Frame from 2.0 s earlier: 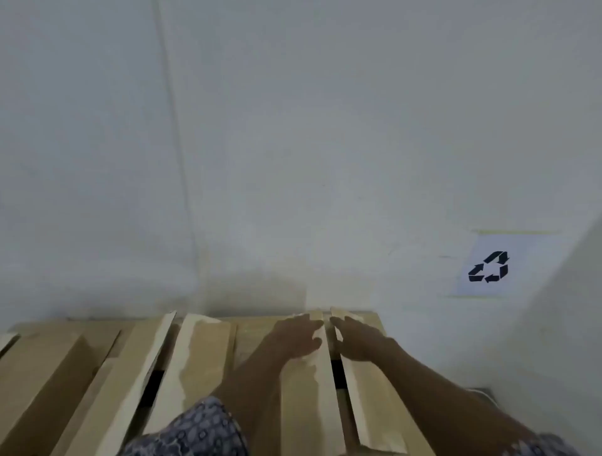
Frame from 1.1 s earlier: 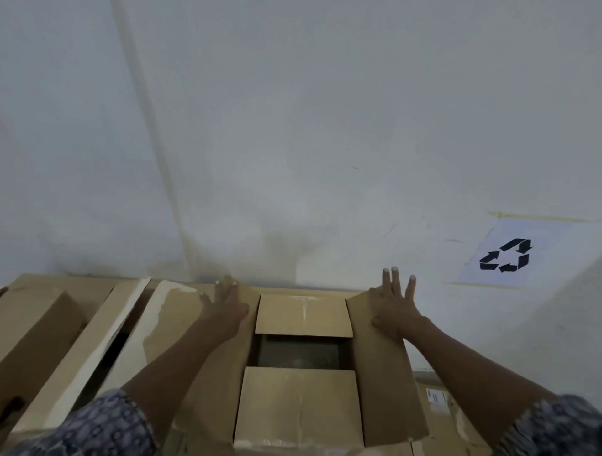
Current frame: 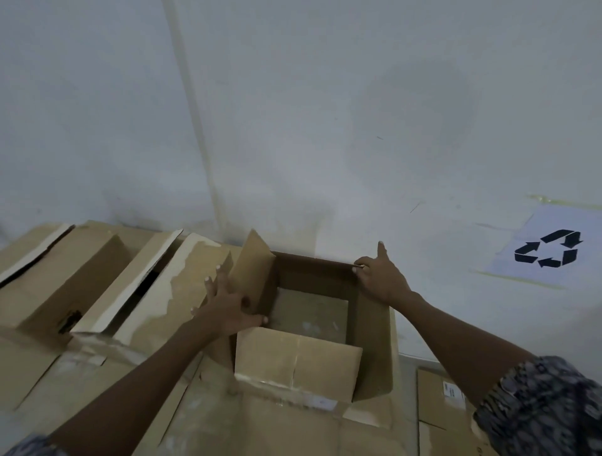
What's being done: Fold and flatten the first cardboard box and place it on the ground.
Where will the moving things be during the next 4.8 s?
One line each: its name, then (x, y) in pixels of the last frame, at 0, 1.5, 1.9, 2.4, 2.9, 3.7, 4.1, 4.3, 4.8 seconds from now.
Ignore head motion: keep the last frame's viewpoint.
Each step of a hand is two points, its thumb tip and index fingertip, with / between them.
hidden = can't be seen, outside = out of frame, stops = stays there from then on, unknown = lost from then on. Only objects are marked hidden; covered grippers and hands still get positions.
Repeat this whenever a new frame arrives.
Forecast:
brown cardboard box with square white label: (309, 331) (301, 335) (297, 355) (298, 362) (296, 371) (325, 362) (312, 364) stops
left hand: (266, 322)/(248, 306) (255, 361)/(243, 293) (281, 349)/(267, 277) (270, 285)/(299, 295) (276, 295)/(298, 299) (289, 340)/(301, 323) (283, 378)/(290, 356) (288, 373)/(285, 349) (307, 374)/(306, 335)
right hand: (355, 268)/(356, 265) (342, 267)/(351, 269) (303, 283)/(309, 294) (283, 308)/(289, 296) (289, 315)/(293, 276) (372, 323)/(374, 300) (348, 365)/(358, 337) (328, 391)/(342, 351) (310, 363)/(325, 350)

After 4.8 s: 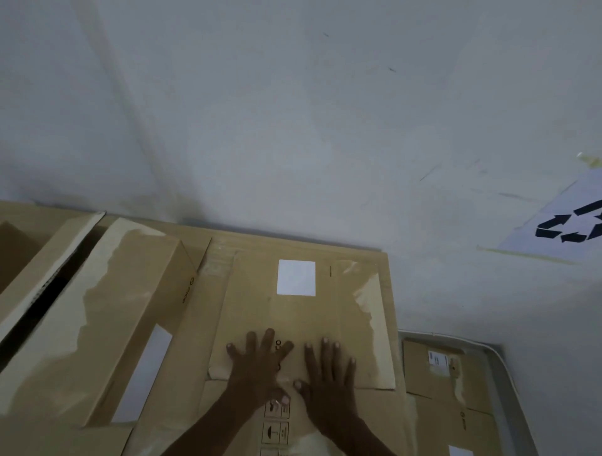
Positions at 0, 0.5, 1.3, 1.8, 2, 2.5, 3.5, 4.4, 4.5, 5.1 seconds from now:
brown cardboard box with square white label: (301, 376) (300, 355) (303, 333) (303, 339) (304, 343) (300, 371) (302, 394) (298, 447) outside outside
left hand: (294, 392)/(291, 340) (291, 327)/(288, 300) (292, 299)/(284, 273) (292, 299)/(284, 271) (293, 299)/(285, 271) (296, 353)/(294, 325) outside outside outside outside
right hand: (296, 378)/(314, 356) (310, 315)/(321, 303) (339, 281)/(348, 265) (326, 282)/(346, 265) (314, 319)/(326, 296) (314, 326)/(325, 303) outside/(319, 440) outside outside outside

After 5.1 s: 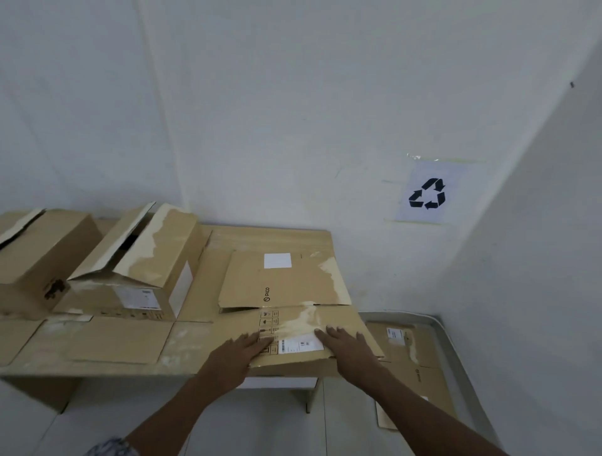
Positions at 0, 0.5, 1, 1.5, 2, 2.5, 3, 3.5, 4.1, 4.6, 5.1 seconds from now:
brown cardboard box with square white label: (287, 306) (377, 309) (450, 330) (457, 342) (427, 366) (417, 368) (412, 372) (408, 373) (412, 361) stops
left hand: (246, 361)/(272, 333) (364, 356)/(380, 332) (436, 358)/(455, 337) (441, 364)/(457, 347) (416, 389)/(430, 376) (406, 397)/(421, 384) (408, 412)/(421, 396) (403, 425)/(414, 400) (406, 401)/(404, 390) (406, 384)/(404, 375) (445, 351)/(440, 340)
right hand: (342, 354)/(320, 325) (455, 358)/(428, 328) (518, 369)/(500, 337) (517, 369)/(496, 347) (469, 398)/(457, 379) (453, 401)/(442, 385) (447, 419)/(436, 395) (437, 425)/(430, 401) (434, 400)/(430, 389) (433, 387)/(431, 378) (490, 355)/(482, 345)

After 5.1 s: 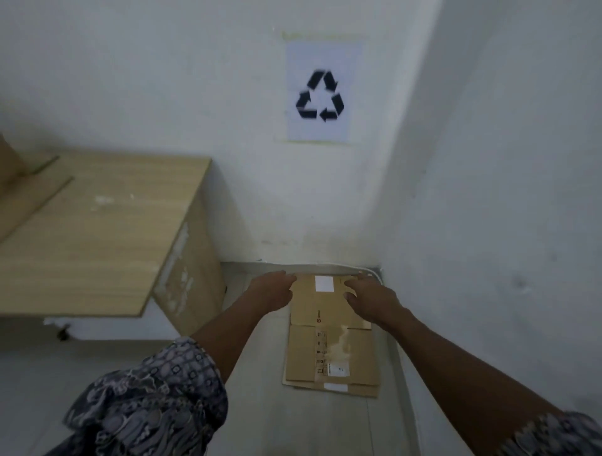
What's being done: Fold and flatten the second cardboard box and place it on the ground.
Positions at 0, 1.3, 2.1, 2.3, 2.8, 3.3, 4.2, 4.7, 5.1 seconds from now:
brown cardboard box with rectangular white label: (11, 179) (11, 179) (11, 179) outside (6, 209) (28, 219) (5, 208) (10, 211) (15, 215)
left hand: (287, 288)/(292, 276) outside outside outside outside outside outside outside outside
right hand: (347, 293)/(347, 282) outside outside outside outside outside outside outside outside

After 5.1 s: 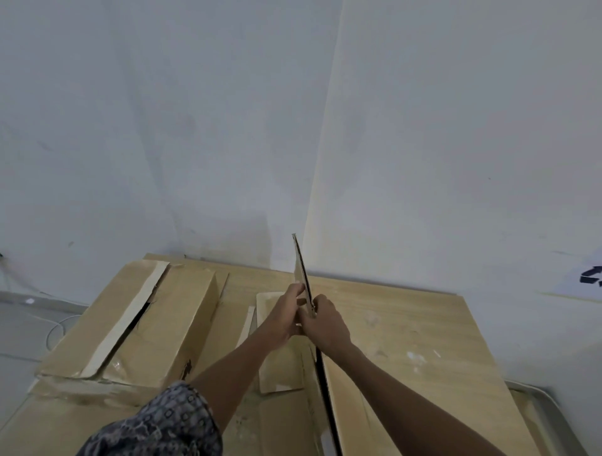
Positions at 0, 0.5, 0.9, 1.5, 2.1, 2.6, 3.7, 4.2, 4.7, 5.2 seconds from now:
brown cardboard box with rectangular white label: (315, 355) (317, 360) (326, 343) (381, 372) (360, 389) (360, 395) (356, 368) (355, 360) (359, 370) (359, 378)
left hand: (303, 288)/(318, 294) (301, 284)/(317, 289) (297, 282)/(312, 286) (358, 329)/(360, 320) (352, 388)/(354, 354) (366, 364)/(360, 328) (369, 332)/(356, 291) (366, 326)/(356, 285) (368, 324)/(354, 291) (365, 350)/(356, 329)
right hand: (298, 307)/(310, 310) (300, 324)/(309, 282) (320, 291)/(319, 256) (431, 328)/(428, 299) (387, 373)/(394, 347) (362, 356)/(379, 338) (363, 316)/(377, 292) (360, 312)/(374, 285) (371, 333)/(383, 318) (372, 378)/(380, 363)

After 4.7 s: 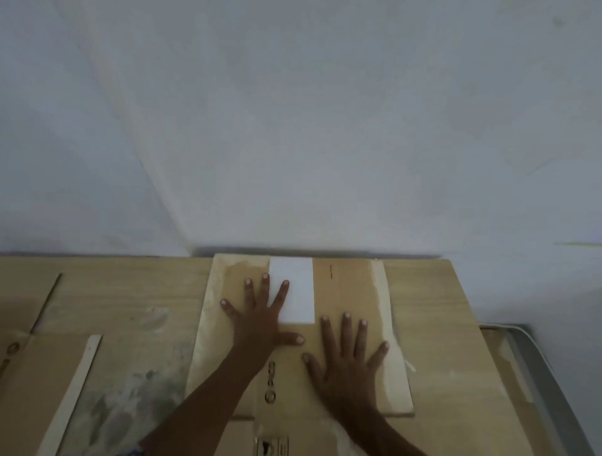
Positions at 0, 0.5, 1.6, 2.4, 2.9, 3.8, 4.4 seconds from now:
brown cardboard box with rectangular white label: (299, 390) (300, 417) outside (294, 444) (298, 443) outside outside
left hand: (304, 336)/(283, 280) (295, 391)/(283, 350) outside outside outside outside outside
right hand: (308, 355)/(330, 320) (303, 446)/(323, 402) outside outside outside outside outside

